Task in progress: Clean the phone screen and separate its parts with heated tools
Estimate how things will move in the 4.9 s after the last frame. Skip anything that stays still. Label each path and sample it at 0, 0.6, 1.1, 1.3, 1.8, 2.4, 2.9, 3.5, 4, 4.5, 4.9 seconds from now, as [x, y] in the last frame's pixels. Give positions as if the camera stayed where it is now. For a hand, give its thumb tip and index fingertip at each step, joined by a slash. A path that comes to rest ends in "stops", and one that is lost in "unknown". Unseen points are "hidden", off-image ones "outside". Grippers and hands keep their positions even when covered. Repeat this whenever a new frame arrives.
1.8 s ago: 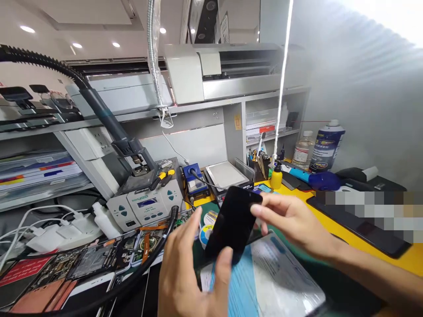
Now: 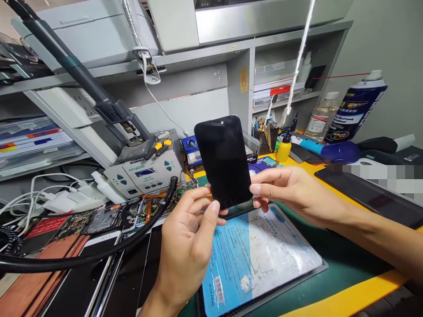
black phone screen: [223, 163] [220, 169] [219, 169] [221, 170] [232, 174] [227, 172] [224, 172] [221, 172] [218, 178] [217, 184] [217, 184]
small white cleaning wipe: hidden hidden hidden hidden hidden hidden [258, 207] [254, 211] [250, 219] [250, 223] [250, 223]
left hand: [222, 201]/[213, 193] [217, 197]/[211, 196] [218, 199]/[214, 197] [225, 202]/[218, 200] [231, 205]/[226, 204] [228, 205]/[221, 203] [226, 202]/[218, 203] [221, 201]/[216, 202] [222, 201]/[217, 209] [228, 203]/[214, 213] [202, 189]/[209, 214]
right hand: [250, 192]/[250, 193] [249, 195]/[247, 196] [247, 189]/[245, 195] [241, 206]/[235, 189] [250, 186]/[268, 208] [237, 212]/[245, 207] [256, 174]/[251, 209] [246, 194]/[261, 214] [242, 205]/[258, 223] [240, 208]/[252, 229] [240, 206]/[258, 224]

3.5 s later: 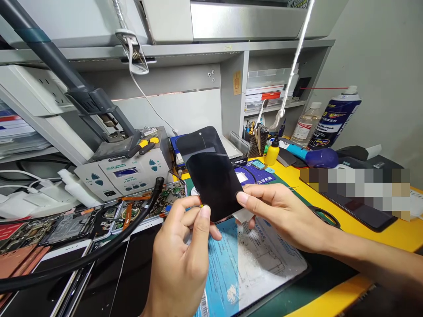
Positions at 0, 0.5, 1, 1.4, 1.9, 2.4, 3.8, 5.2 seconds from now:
black phone screen: [211, 174] [207, 181] [206, 187] [207, 187] [190, 229] [183, 233] [196, 231] [196, 232]
small white cleaning wipe: [244, 216] [239, 224] [240, 229] [239, 228] [233, 269] [212, 251] [200, 267] [207, 278]
left hand: [210, 206]/[204, 206] [211, 205]/[205, 214] [217, 207]/[202, 218] [189, 192]/[197, 219] [140, 190]/[200, 182] [137, 192]/[195, 189] [167, 195]/[205, 188] [169, 193]/[204, 183]
right hand: [236, 197]/[251, 219] [231, 209]/[247, 228] [230, 213]/[241, 235] [230, 211]/[248, 230] [218, 248]/[247, 265] [231, 256]/[218, 263] [224, 285]/[197, 261] [223, 278]/[203, 273]

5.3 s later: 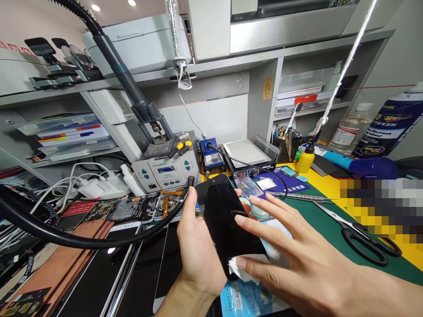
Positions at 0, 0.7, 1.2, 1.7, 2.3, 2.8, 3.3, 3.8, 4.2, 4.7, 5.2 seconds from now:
black phone screen: [230, 225] [212, 222] [203, 218] [196, 213] [210, 216] [227, 200] [242, 170] [225, 179] [237, 187] [254, 194] [254, 199]
small white cleaning wipe: [243, 269] [251, 255] [251, 265] [250, 274] [248, 266] [255, 253] [253, 244] [268, 254] [271, 224] [273, 200] [270, 200]
left hand: [201, 189]/[236, 184] [179, 186]/[219, 179] [161, 184]/[219, 186] [150, 181]/[218, 182] [172, 182]/[225, 185] [192, 168]/[251, 176] [205, 135]/[273, 153] [191, 147]/[254, 160] [204, 156]/[263, 166] [222, 165]/[276, 174] [228, 165]/[265, 165]
right hand: [263, 267]/[238, 263] [273, 257]/[249, 249] [277, 266]/[250, 261] [273, 269]/[247, 268] [266, 269]/[245, 263] [267, 255]/[251, 254] [276, 255]/[254, 252] [266, 259]/[257, 259] [278, 236]/[271, 228] [280, 208]/[288, 213] [276, 205]/[285, 215]

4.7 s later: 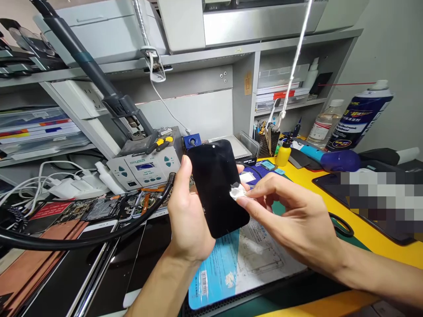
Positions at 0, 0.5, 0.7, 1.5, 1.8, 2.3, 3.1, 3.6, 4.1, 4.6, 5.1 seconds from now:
black phone screen: [219, 188] [221, 193] [218, 192] [224, 196] [221, 194] [228, 196] [224, 194] [212, 186] [205, 186] [207, 186] [224, 195]
small white cleaning wipe: [238, 192] [236, 193] [233, 201] [232, 197] [223, 227] [223, 211] [219, 215] [218, 230] [235, 205] [236, 202] [234, 195]
left hand: [188, 160]/[241, 168] [197, 160]/[233, 159] [195, 161]/[232, 160] [204, 162]/[239, 166] [201, 162]/[235, 166] [212, 165]/[240, 163] [204, 163]/[235, 165] [185, 163]/[226, 165] [177, 161]/[218, 161] [178, 161]/[222, 161] [202, 162]/[237, 160]
right hand: [243, 199]/[249, 204] [241, 197]/[249, 206] [238, 206]/[247, 216] [242, 202]/[231, 201] [237, 227]/[224, 229] [236, 218]/[225, 218] [232, 221]/[220, 222] [230, 235]/[219, 236] [248, 211]/[236, 212] [249, 208]/[237, 208] [247, 204]/[233, 201]

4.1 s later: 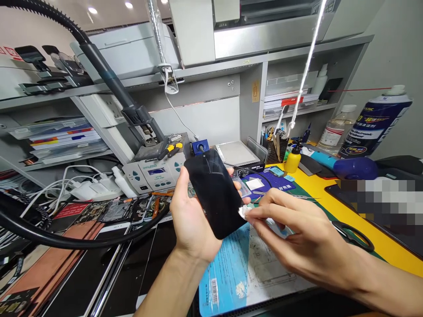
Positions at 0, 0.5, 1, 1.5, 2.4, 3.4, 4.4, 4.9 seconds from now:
black phone screen: [215, 193] [218, 193] [234, 202] [234, 203] [221, 195] [215, 196] stops
small white cleaning wipe: [245, 212] [246, 209] [244, 202] [237, 215] [230, 237] [245, 210] [234, 220] [234, 221]
left hand: [190, 168]/[228, 168] [190, 168]/[232, 169] [213, 169]/[247, 168] [214, 172]/[246, 170] [194, 173]/[231, 171] [187, 170]/[222, 168] [189, 175]/[223, 172] [188, 175]/[224, 173]
right hand: [259, 219]/[246, 219] [259, 216]/[248, 215] [258, 212]/[243, 208] [252, 221]/[237, 221] [242, 244]/[231, 242] [249, 206]/[253, 217] [246, 223]/[237, 222] [243, 230]/[235, 231]

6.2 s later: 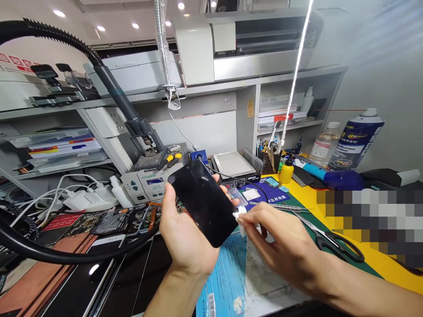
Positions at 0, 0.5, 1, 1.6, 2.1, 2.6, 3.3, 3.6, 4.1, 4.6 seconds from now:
black phone screen: [204, 203] [201, 198] [195, 196] [194, 195] [190, 194] [188, 194] [214, 201] [213, 203] [211, 206] [213, 207]
small white cleaning wipe: [240, 216] [249, 203] [245, 207] [244, 207] [261, 190] [256, 211] hidden hidden hidden hidden
left hand: [172, 184]/[210, 175] [167, 176]/[220, 176] [162, 171]/[220, 176] [159, 170]/[215, 173] [159, 169]/[209, 171] [154, 168]/[211, 172] [185, 178]/[229, 179] [185, 179]/[228, 178] [183, 181]/[222, 182] [187, 182]/[223, 180]
right hand: [247, 224]/[242, 228] [254, 199]/[255, 208] [248, 206]/[255, 215] [246, 206]/[253, 215] [259, 183]/[261, 192] [254, 205]/[254, 209] [221, 239]/[222, 226] [230, 220]/[236, 238] [230, 224]/[240, 242] [230, 221]/[241, 241]

